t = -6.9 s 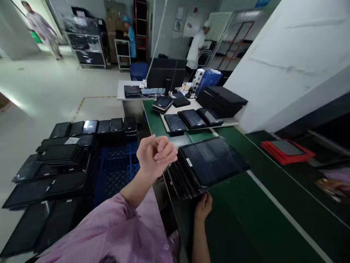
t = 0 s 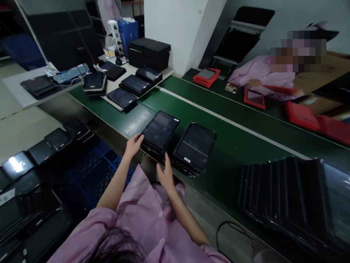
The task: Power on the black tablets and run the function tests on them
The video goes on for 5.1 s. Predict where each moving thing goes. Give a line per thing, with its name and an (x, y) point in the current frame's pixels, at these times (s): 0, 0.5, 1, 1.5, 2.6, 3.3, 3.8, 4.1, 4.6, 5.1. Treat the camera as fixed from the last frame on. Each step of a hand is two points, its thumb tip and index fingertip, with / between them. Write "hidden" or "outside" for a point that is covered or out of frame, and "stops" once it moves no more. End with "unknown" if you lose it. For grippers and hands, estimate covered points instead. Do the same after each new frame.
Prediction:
stack of black tablets: (160, 133) (160, 131) (160, 134) (161, 132) (152, 124) stops
black tablet with white label: (195, 145) (195, 145) (195, 145) (195, 145) (195, 145) (196, 144) (199, 143) (201, 145) (213, 148) (203, 146)
left hand: (143, 135)/(142, 134) (141, 128)/(143, 133) (138, 135)/(142, 135) (140, 141)/(142, 139) (144, 144)/(139, 136) (178, 154)/(178, 144) (181, 146)/(179, 143) (187, 144)/(182, 139) (176, 142)/(175, 143) (187, 156)/(184, 157)
right hand: (157, 164)/(164, 152) (157, 154)/(168, 143) (157, 160)/(166, 147) (157, 159)/(164, 148) (158, 165)/(156, 158) (199, 167)/(209, 158) (204, 166)/(213, 157) (216, 166)/(214, 160) (239, 154)/(234, 153) (208, 126)/(207, 122)

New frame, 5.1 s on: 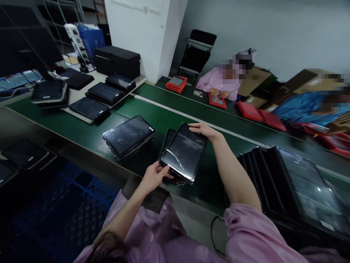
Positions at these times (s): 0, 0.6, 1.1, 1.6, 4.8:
stack of black tablets: (174, 159) (174, 159) (178, 160) (182, 162) hidden
left hand: (171, 166)/(168, 167) (164, 172)/(162, 179) (165, 188)/(158, 177) (160, 167)/(156, 160) unknown

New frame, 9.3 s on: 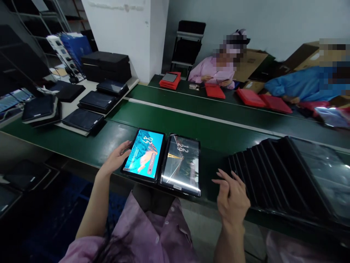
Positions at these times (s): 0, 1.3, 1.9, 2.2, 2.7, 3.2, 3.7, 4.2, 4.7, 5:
left hand: (133, 149)/(132, 141) (134, 172)/(127, 153) (132, 157)/(129, 148) (134, 153)/(130, 145) (138, 157)/(129, 145) (132, 150)/(130, 146) (137, 157)/(129, 145) (130, 151)/(131, 148) (136, 156)/(132, 147) (134, 159)/(131, 147)
right hand: (221, 180)/(214, 170) (186, 202)/(177, 189) (185, 190)/(176, 181) (184, 189)/(176, 180) (184, 187)/(175, 179) (187, 189)/(181, 176) (187, 189)/(179, 178) stops

